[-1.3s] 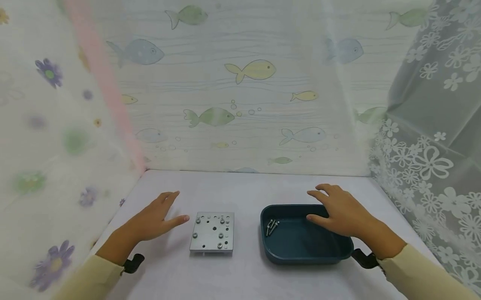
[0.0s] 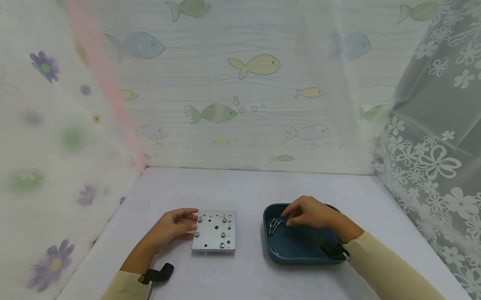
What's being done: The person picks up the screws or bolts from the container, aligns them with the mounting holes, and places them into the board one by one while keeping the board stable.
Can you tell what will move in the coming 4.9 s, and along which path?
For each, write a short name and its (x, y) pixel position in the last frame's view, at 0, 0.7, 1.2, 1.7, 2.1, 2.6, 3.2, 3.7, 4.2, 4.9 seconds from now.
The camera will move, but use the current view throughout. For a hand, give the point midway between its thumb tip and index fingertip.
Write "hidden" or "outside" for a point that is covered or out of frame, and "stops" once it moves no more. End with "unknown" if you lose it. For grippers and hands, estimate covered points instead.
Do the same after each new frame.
long silver screw: (277, 227) (276, 228) (277, 229) (279, 227) (278, 220) (268, 204) (243, 206) (229, 214) (220, 222) (217, 225)
right hand: (282, 220) (279, 224) (279, 226) (281, 225) (282, 220) (273, 206) (248, 204) (231, 210) (220, 217) (214, 220)

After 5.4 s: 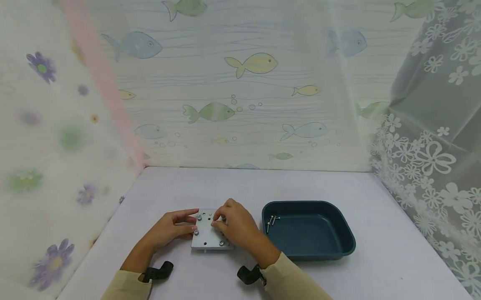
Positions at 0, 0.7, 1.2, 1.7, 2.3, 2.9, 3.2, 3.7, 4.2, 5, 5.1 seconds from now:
small silver screw: (273, 220) (273, 220) (273, 220) (273, 220) (273, 220) (273, 220) (274, 222) (274, 223) (277, 219) (267, 213) (265, 214)
right hand: (211, 223) (211, 225) (212, 217) (234, 213) (263, 211) (272, 217) (272, 220) (274, 222) (276, 217) (265, 209) (263, 209)

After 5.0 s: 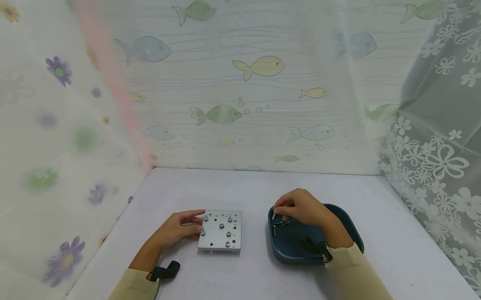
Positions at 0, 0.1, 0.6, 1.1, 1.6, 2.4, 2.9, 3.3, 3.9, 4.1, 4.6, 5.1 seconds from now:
small silver screw: (274, 215) (271, 216) (254, 221) (241, 230) (235, 236) (233, 240) stops
right hand: (272, 211) (270, 211) (252, 216) (238, 226) (233, 231) (229, 237) (228, 240) (229, 242) (231, 242) (233, 241) (235, 232) (254, 219)

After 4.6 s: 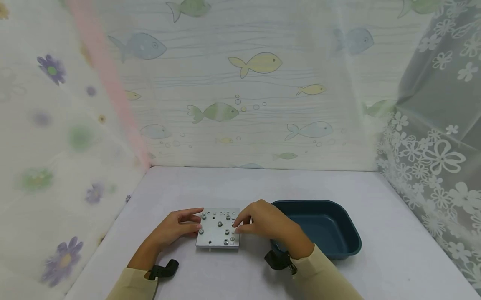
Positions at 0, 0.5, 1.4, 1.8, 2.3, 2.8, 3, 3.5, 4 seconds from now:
right hand: (233, 230) (251, 217) (270, 218) (271, 224) (272, 226) (276, 228) (277, 228) (278, 226) (278, 218)

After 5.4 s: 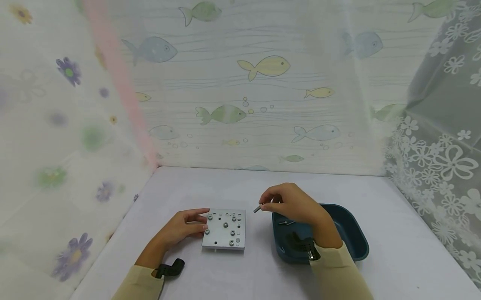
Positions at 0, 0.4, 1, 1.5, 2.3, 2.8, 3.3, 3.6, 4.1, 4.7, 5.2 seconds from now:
silver screw: (258, 208) (245, 215) (230, 221) (221, 231) (216, 239) (216, 240) (215, 241) (218, 233) (229, 218) (219, 216) (219, 217)
right hand: (258, 207) (245, 213) (230, 219) (220, 229) (215, 236) (213, 239) (212, 240) (215, 230) (226, 213) (216, 211) (215, 212)

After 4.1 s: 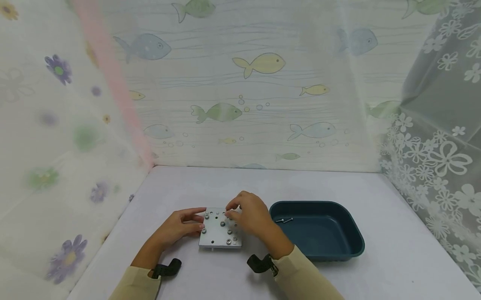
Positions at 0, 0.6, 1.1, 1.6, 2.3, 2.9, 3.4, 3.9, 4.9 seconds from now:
silver screw: (225, 217) (216, 215) (216, 216) (216, 216) (223, 210) stops
right hand: (223, 213) (212, 210) (212, 212) (212, 211) (221, 203) (220, 207) (220, 209) (220, 212) (224, 207)

